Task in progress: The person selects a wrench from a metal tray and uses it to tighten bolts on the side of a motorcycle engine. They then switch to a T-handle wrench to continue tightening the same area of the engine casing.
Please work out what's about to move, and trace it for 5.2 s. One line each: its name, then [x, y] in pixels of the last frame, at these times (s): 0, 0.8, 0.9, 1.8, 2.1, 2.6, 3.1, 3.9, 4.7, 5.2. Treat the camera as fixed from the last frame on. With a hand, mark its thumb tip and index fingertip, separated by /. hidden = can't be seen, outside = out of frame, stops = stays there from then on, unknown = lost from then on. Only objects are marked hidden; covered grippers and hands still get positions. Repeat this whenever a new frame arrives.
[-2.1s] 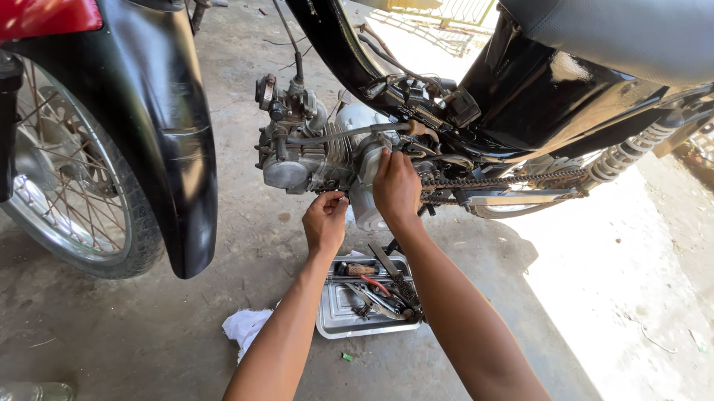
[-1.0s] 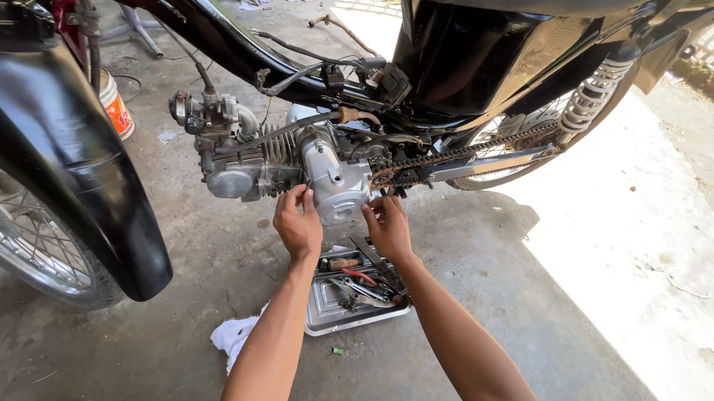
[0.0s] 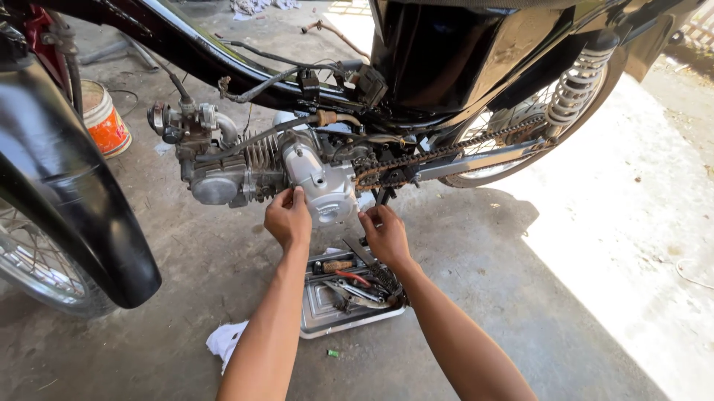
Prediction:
left hand: [300, 189]/[296, 193] [297, 188]/[295, 191] [299, 187]/[296, 191] [296, 188]/[304, 201] [297, 188]/[293, 192] [296, 187]/[293, 193] [283, 212]/[286, 220] [270, 296]/[261, 303] [256, 307]/[251, 308] [267, 304]/[261, 306]
right hand: [361, 213]/[368, 220] [359, 222]/[365, 230] [357, 226]/[364, 232] [364, 232]/[368, 239] [369, 235]/[372, 242] [371, 237]/[376, 244] [383, 246]/[388, 251] [436, 246]/[438, 251] [394, 272]/[383, 261] [394, 271]/[389, 270]

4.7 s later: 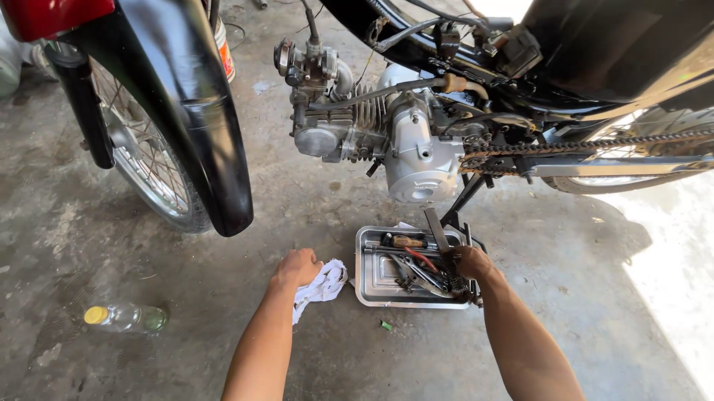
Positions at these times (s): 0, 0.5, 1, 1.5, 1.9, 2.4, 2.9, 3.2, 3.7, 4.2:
T-handle socket wrench: [411, 252] [412, 253] [423, 256] [468, 261] [441, 262] [433, 223] [424, 218] [419, 217] [398, 214] [400, 231]
left hand: [320, 263]/[314, 262] [331, 264]/[324, 263] [359, 262]/[353, 261] [402, 262]/[392, 263] [420, 235]/[417, 224] [425, 175]/[418, 146] [417, 163]/[428, 143] [415, 167]/[440, 160] [424, 170]/[428, 199] [423, 193]/[432, 231]
right hand: [460, 264]/[450, 250] [461, 264]/[455, 261] [464, 269]/[460, 262] [497, 280]/[501, 279] [467, 305]/[473, 301] [440, 296]/[443, 251] [422, 275]/[434, 234] [419, 271]/[429, 231] [448, 310]/[435, 288] [461, 299]/[436, 294]

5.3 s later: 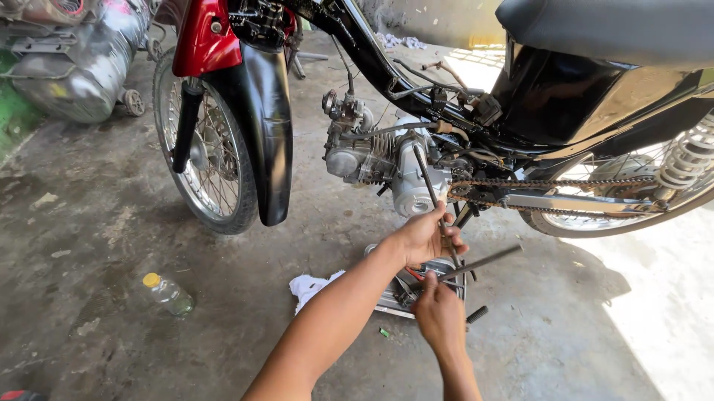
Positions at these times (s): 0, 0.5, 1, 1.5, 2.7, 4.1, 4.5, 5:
left hand: [443, 200]/[449, 222] [438, 198]/[439, 216] [436, 199]/[437, 216] [440, 194]/[443, 210] [428, 193]/[432, 209] [428, 185]/[434, 201] [430, 192]/[434, 208] [432, 191]/[436, 207]
right hand: [430, 272]/[415, 296] [479, 286]/[494, 245] [422, 273]/[411, 308] [423, 283]/[417, 270] [449, 249]/[424, 244] [424, 240]/[433, 234] [442, 283]/[474, 262] [462, 260]/[441, 257]

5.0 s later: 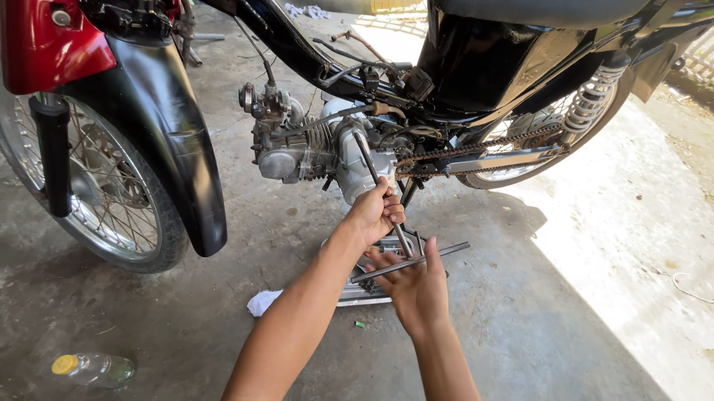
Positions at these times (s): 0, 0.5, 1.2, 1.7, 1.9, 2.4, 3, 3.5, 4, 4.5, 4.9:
right hand: [432, 244]/[410, 247] [426, 237]/[395, 238] [441, 241]/[410, 242] [425, 238]/[400, 247] [453, 248]/[441, 246] [421, 240]/[392, 240] [407, 237]/[398, 246] [425, 259]/[452, 249] [399, 256]/[397, 223] [388, 234]/[398, 219] [395, 228]/[399, 221]

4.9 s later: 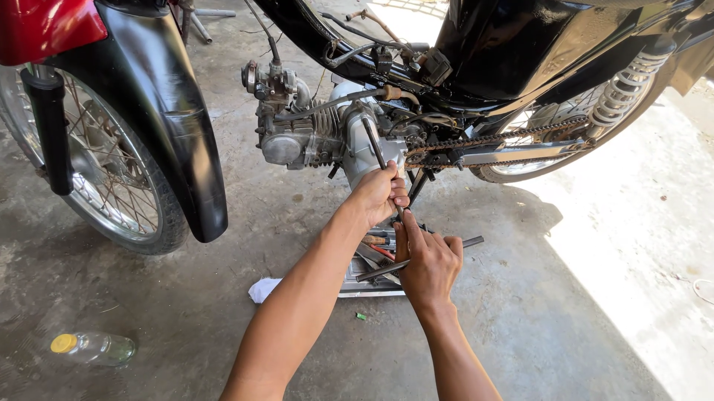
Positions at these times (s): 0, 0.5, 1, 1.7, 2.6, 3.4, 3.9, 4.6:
T-handle socket wrench: [390, 187] [391, 189] [392, 190] [376, 257] [385, 256] [383, 255] [381, 257] [376, 260]
left hand: [392, 161]/[397, 175] [391, 158]/[396, 174] [382, 152]/[397, 166] [360, 219]/[352, 206] [375, 220]/[362, 198] [395, 249]/[389, 273] [396, 246]/[383, 266] [386, 240]/[378, 259]
right hand: [400, 222]/[405, 216] [403, 221]/[406, 218] [403, 226]/[410, 219] [383, 296]/[392, 281] [396, 297]/[399, 284] [381, 314]/[379, 312] [416, 334]/[424, 306] [377, 345]/[368, 326]

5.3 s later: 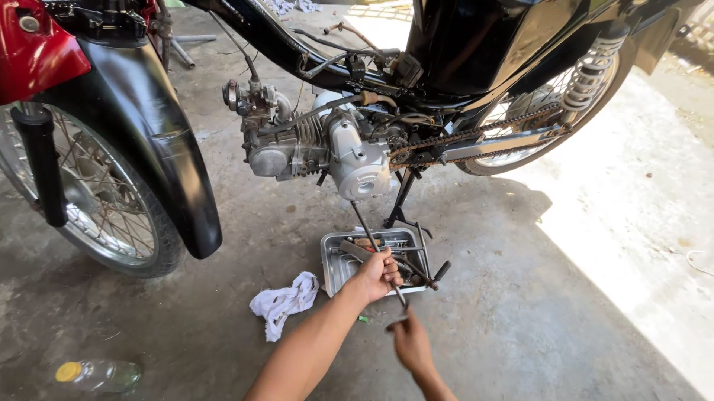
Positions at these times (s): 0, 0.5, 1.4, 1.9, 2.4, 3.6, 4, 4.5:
left hand: [390, 245]/[385, 262] [386, 240]/[379, 258] [385, 238]/[377, 257] [383, 239]/[376, 258] [382, 236]/[376, 254] stops
right hand: [394, 326]/[398, 308] [400, 334]/[408, 306] [409, 316]/[406, 315] [401, 319]/[406, 317] [400, 312]/[392, 319] [400, 314]/[399, 331] [402, 307]/[394, 320] [406, 302]/[391, 328]

